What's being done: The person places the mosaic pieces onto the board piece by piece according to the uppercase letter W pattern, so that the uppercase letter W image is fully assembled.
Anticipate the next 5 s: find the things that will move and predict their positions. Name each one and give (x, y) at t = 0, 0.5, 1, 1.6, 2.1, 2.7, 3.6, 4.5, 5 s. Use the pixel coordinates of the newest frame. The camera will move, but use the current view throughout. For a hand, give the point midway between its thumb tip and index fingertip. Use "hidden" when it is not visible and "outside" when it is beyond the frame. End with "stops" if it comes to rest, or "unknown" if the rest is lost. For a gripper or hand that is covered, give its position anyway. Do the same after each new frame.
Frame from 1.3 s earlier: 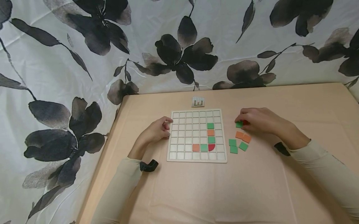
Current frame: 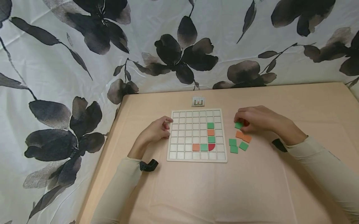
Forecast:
green square tile: (239, 126) (239, 125) (237, 124) (233, 124) (228, 125) (220, 128) (213, 131) (203, 137) (199, 139)
right hand: (240, 127) (239, 126) (238, 126) (234, 125) (228, 125) (220, 128) (212, 132) (203, 138) (198, 140)

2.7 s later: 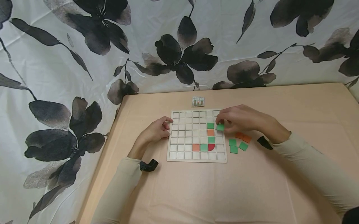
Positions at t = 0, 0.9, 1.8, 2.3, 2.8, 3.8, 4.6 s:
green square tile: (220, 128) (213, 131) (203, 137) (199, 139) (196, 140) stops
right hand: (220, 128) (212, 132) (203, 138) (198, 140) (195, 141) (212, 132) (231, 130)

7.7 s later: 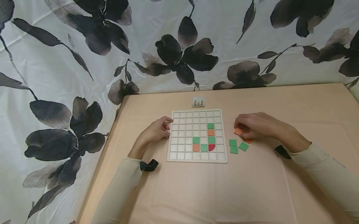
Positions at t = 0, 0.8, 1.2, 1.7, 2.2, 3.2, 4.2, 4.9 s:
orange square tile: (238, 131) (235, 129) (229, 128) (219, 128) (210, 129) (197, 133) stops
right hand: (239, 132) (235, 130) (230, 128) (219, 129) (210, 129) (197, 133) (204, 132) (223, 131)

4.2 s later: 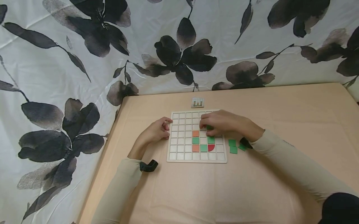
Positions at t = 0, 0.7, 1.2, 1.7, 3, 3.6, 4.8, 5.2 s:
orange square tile: (247, 139) (247, 139) (247, 139) (247, 139) (247, 139) (248, 138) (226, 131) (216, 130)
right hand: (203, 132) (222, 131) (234, 134) (243, 138) (249, 140) (249, 139) (226, 132) (216, 131)

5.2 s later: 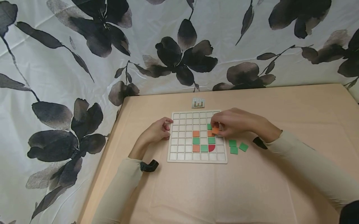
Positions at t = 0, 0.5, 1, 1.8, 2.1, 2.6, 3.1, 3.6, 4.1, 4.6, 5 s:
orange square tile: (216, 131) (201, 132) (189, 133) (182, 134) stops
right hand: (216, 131) (201, 132) (188, 133) (181, 134) (182, 134) (193, 132) (210, 133) (223, 133) (234, 141) (236, 145) (233, 145)

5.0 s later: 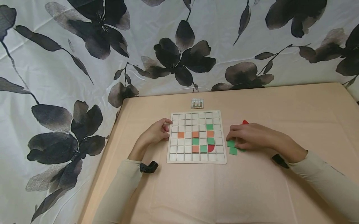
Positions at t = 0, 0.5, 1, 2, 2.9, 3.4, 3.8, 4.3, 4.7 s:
green square tile: (231, 144) (231, 143) (233, 139) (212, 137) (190, 145) (188, 147) stops
right hand: (232, 145) (231, 145) (233, 140) (212, 138) (189, 147) (188, 148) (189, 148) (193, 146) (207, 138)

